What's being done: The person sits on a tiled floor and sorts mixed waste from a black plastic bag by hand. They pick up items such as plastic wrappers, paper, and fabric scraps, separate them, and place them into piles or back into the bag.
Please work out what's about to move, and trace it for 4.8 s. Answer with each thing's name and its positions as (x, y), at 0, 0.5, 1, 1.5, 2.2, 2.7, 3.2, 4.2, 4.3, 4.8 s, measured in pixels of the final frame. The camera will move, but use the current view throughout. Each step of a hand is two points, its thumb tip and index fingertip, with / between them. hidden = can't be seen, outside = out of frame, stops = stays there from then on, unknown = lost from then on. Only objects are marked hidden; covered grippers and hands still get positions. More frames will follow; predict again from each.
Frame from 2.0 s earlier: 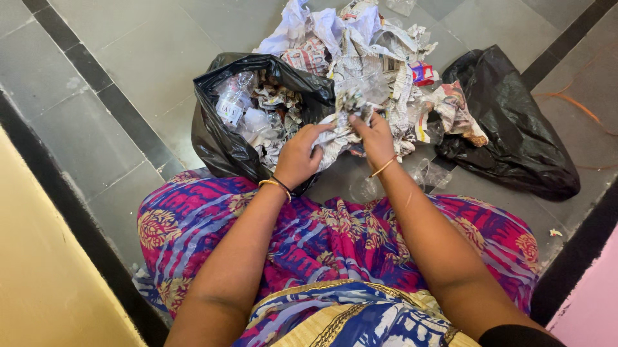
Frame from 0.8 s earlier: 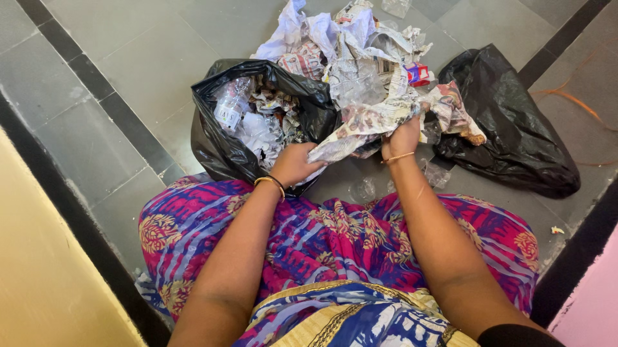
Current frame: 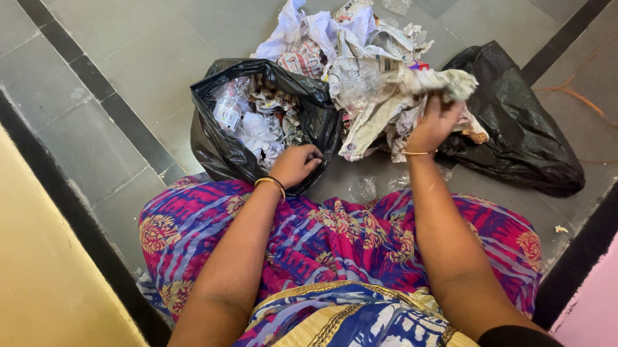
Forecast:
crumpled newspaper sheet: (391, 104) (354, 106) (354, 102) (356, 105) (364, 104) stops
clear plastic cup: hidden hidden (270, 128) (276, 121) (312, 123) (315, 127) (320, 130) (327, 133) (328, 132) (326, 126)
left hand: (318, 161)/(318, 157) (289, 146)/(291, 144) (267, 141)/(259, 120) (272, 135)/(260, 113) (303, 137)/(295, 114) (312, 142)/(305, 119) (312, 143)/(306, 120) (323, 149)/(313, 121) (325, 149)/(313, 119) (316, 140)/(307, 120)
right hand: (435, 95)/(448, 86) (358, 126)/(367, 101) (365, 125)/(365, 114) (385, 111)/(381, 108) (338, 130)/(342, 118) (331, 131)/(327, 124) (338, 127)/(333, 125) (336, 127)/(329, 127) (336, 129)/(329, 127) (338, 133)/(332, 123)

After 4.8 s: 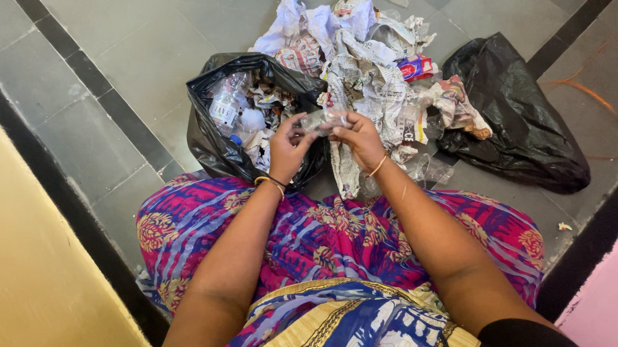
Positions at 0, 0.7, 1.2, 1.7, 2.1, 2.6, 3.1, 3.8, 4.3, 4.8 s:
clear plastic cup: (324, 121) (374, 80) (432, 64) (393, 61) (397, 38) stops
pale lavender paper scrap: hidden (282, 172) (283, 155) (295, 139) (289, 137) (303, 141) (314, 134) (329, 120) (325, 135) (347, 122)
left hand: (315, 135)/(306, 115) (283, 143)/(281, 131) (277, 156)/(275, 152) (294, 130)/(286, 132) (283, 120)/(285, 119) (298, 125)/(298, 122) (323, 147)/(311, 119) (314, 142)/(316, 130) (312, 149)/(319, 135) (313, 139)/(313, 135)
right hand: (337, 128)/(331, 118) (389, 94)/(386, 87) (429, 85)/(430, 80) (400, 90)/(414, 72) (403, 92)/(416, 77) (323, 140)/(323, 126) (321, 142)/(321, 136) (344, 113)/(338, 112) (338, 122)/(336, 116) (378, 94)/(375, 95)

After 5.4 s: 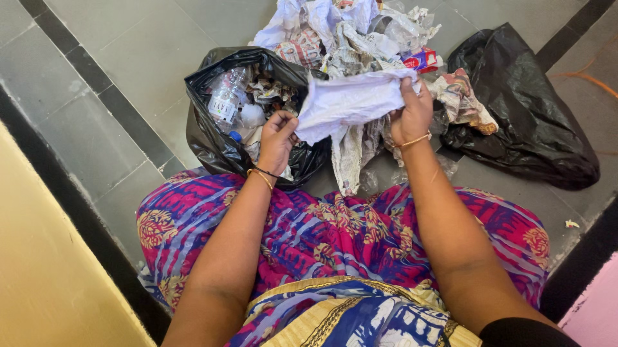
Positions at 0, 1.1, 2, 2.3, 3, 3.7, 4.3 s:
pale lavender paper scrap: (351, 102) (406, 60) (404, 65) stops
white tissue piece: hidden (270, 146) (274, 142) (294, 136) (313, 136) (325, 147) (338, 140)
left hand: (295, 119)/(293, 119) (280, 160)/(279, 159) (283, 151)/(280, 150) (288, 124)/(283, 128) (301, 123)/(303, 129) (326, 147)/(323, 129) (323, 156)/(325, 147)
right hand: (407, 80)/(403, 76) (422, 84)/(434, 80) (383, 95)/(381, 91) (337, 121)/(332, 117) (323, 131)/(324, 130) (326, 127)/(330, 123) (345, 115)/(342, 112)

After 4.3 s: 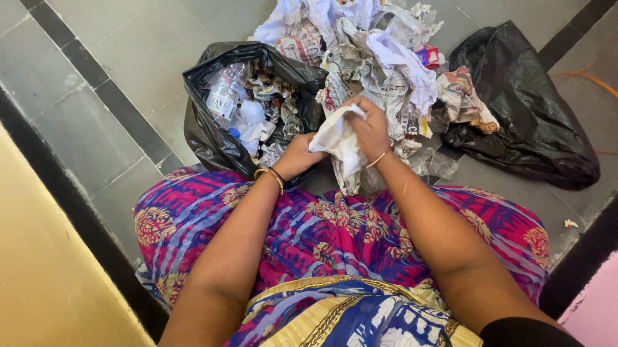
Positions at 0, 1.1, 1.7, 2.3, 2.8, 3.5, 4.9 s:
white tissue piece: (340, 138) (322, 135) (362, 106) (377, 78) (362, 109) (378, 99) (378, 99)
larger lavender paper sheet: hidden hidden hidden (262, 138) (267, 143) (299, 131) (310, 121)
left hand: (325, 154)/(327, 145) (306, 125)/(304, 118) (302, 119)/(301, 117) (289, 157)/(288, 145) (281, 153)/(279, 153) (294, 120)/(289, 119) (279, 120)/(282, 104)
right hand: (347, 112)/(345, 109) (332, 125)/(337, 109) (410, 80)/(411, 75) (377, 101)/(393, 69) (365, 123)/(363, 104) (353, 109)/(353, 99) (333, 124)/(329, 112)

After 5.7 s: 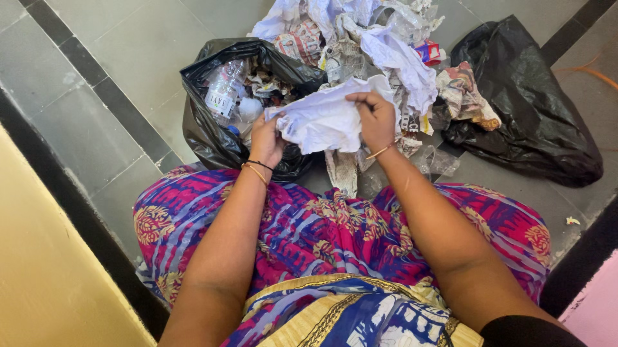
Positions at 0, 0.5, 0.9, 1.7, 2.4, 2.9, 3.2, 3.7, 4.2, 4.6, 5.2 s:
larger lavender paper sheet: (323, 118) (354, 118) (361, 106) (377, 71) (396, 68) (388, 71) (392, 79) stops
torn white carton piece: (258, 129) (258, 129) (258, 129) (258, 129) (258, 129) (258, 129) (262, 125) (260, 126) (251, 129) (291, 100) (325, 108)
left hand: (283, 113)/(282, 109) (316, 156)/(318, 144) (306, 131)/(309, 132) (288, 146)/(284, 137) (276, 140)/(271, 133) (270, 141)/(260, 137) (267, 139)/(258, 137) (259, 134)/(255, 136) (242, 121)/(238, 113) (272, 107)/(272, 101) (329, 146)/(335, 140)
right hand: (360, 105)/(350, 100) (402, 83)/(398, 83) (423, 77)/(420, 68) (414, 80)/(434, 59) (362, 122)/(363, 94) (367, 100)/(367, 92) (369, 96)/(366, 89) (359, 101)/(354, 93) (349, 109)/(343, 103) (333, 125)/(326, 115) (344, 116)/(342, 101)

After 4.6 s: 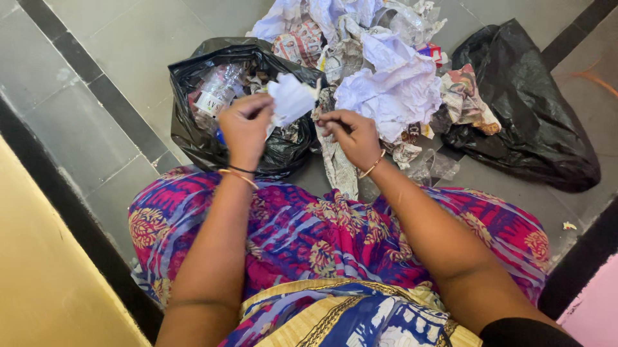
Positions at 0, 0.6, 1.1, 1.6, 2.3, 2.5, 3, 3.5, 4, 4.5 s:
torn white carton piece: (291, 100) (324, 109) (391, 85) (364, 94) stops
crumpled white tissue: (248, 108) (248, 108) (248, 108) (252, 111) (273, 111) (285, 102) (318, 110) (321, 116) (317, 106) (312, 112)
left hand: (271, 107)/(270, 101) (327, 146)/(334, 140) (287, 124)/(290, 116) (272, 135)/(263, 121) (279, 121)/(271, 110) (285, 115)/(285, 104) (313, 121)/(318, 120) (311, 116)/(314, 118) (286, 107)/(290, 104) (290, 117)/(292, 111)
right hand: (331, 125)/(324, 115) (343, 116)/(341, 101) (412, 91)/(421, 75) (366, 117)/(373, 86) (359, 123)/(355, 117) (342, 137)/(337, 130) (329, 135)/(331, 111) (335, 130)/(337, 128) (363, 110)/(357, 111) (357, 112)/(358, 92)

